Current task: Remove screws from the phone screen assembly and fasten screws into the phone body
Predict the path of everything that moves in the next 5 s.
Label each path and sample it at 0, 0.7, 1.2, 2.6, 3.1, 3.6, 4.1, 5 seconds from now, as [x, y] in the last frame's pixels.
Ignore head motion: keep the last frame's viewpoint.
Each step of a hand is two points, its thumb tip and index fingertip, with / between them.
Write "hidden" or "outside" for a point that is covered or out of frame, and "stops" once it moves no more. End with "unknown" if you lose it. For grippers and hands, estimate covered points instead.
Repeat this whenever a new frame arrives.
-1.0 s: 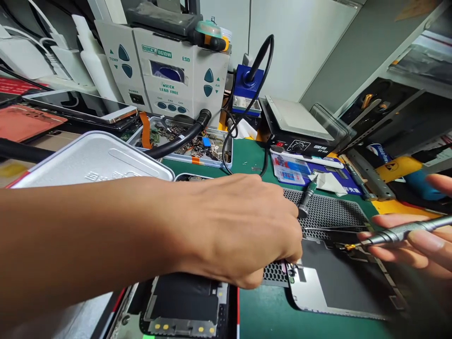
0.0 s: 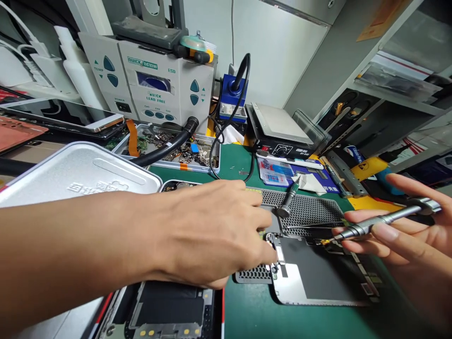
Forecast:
silver precision screwdriver with gold tip: hidden [370, 227] [376, 224] [369, 189] [375, 190] [381, 190] [407, 198] outside
left hand: [234, 256]/[249, 263] [234, 262]/[274, 263] [297, 246]/[300, 246] [253, 205]/[247, 214] [252, 208]/[246, 221] [252, 219]/[244, 229] [301, 232]/[287, 231] [363, 252]/[355, 271]

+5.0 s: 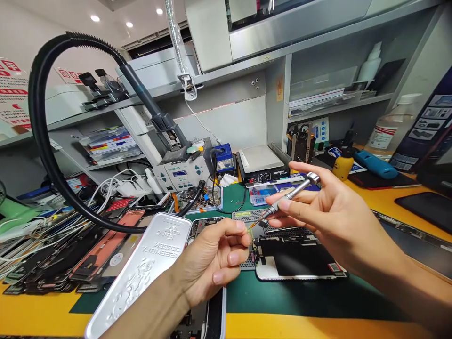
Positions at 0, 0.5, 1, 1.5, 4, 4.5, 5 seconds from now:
silver precision screwdriver with gold tip: [285, 200] [284, 201] [287, 201] [290, 199] hidden hidden [305, 203]
left hand: [246, 226]/[242, 233] [248, 227]/[247, 237] [249, 224]/[249, 238] [246, 225]/[250, 232] [249, 228]/[256, 236] [249, 228]/[255, 237] [241, 250]/[249, 251]
right hand: [281, 198]/[288, 165] [277, 200]/[286, 167] [278, 199]/[290, 164] [283, 202]/[298, 163] unknown

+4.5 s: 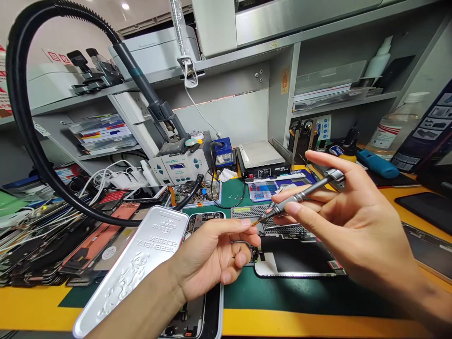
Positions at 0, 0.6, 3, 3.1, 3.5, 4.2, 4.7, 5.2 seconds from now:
silver precision screwdriver with gold tip: hidden [311, 200] hidden hidden hidden [256, 219] [266, 219] [268, 219]
left hand: [250, 224]/[256, 234] [240, 246]/[249, 247] [230, 244]/[260, 254] [229, 246]/[260, 255] [230, 247]/[261, 254] stops

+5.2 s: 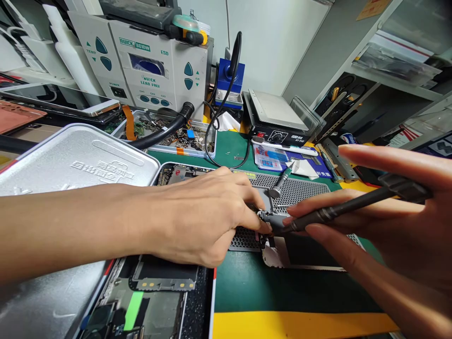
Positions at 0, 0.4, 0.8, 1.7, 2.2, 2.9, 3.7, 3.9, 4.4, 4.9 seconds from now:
right hand: [314, 232]/[340, 150] [315, 236]/[343, 154] [318, 235]/[348, 155] [318, 238]/[347, 155] [311, 231]/[338, 153] [315, 234]/[344, 152] [318, 238]/[349, 152] [320, 231]/[347, 150] [346, 221]/[402, 137] [321, 234]/[347, 156]

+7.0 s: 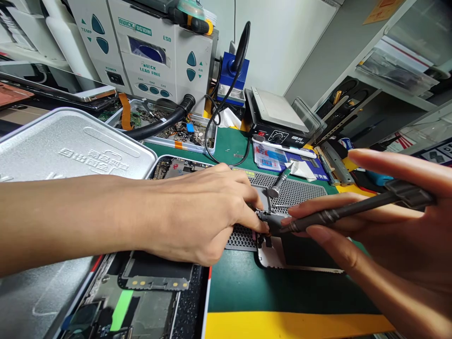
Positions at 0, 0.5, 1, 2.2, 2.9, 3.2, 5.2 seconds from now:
silver precision screwdriver with gold tip: [345, 210] [349, 219] [344, 225] hidden hidden [374, 216] hidden
left hand: [226, 223]/[264, 241] [219, 223]/[264, 243] [217, 222]/[265, 244] [224, 224]/[270, 242] [222, 227]/[259, 245] [223, 225]/[255, 240] [266, 192]/[264, 205]
right hand: [319, 235]/[354, 154] [310, 249]/[326, 173] [304, 250]/[311, 194] unknown

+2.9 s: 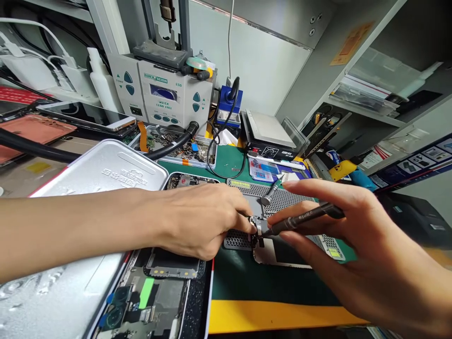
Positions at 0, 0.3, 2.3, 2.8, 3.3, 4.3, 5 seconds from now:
silver precision screwdriver with gold tip: hidden [325, 213] hidden hidden [337, 186] hidden hidden
left hand: [223, 230]/[254, 245] [224, 228]/[251, 241] [257, 199]/[257, 210] [237, 190]/[230, 200] [239, 201]/[240, 207] [268, 171]/[246, 181] [233, 165]/[218, 175]

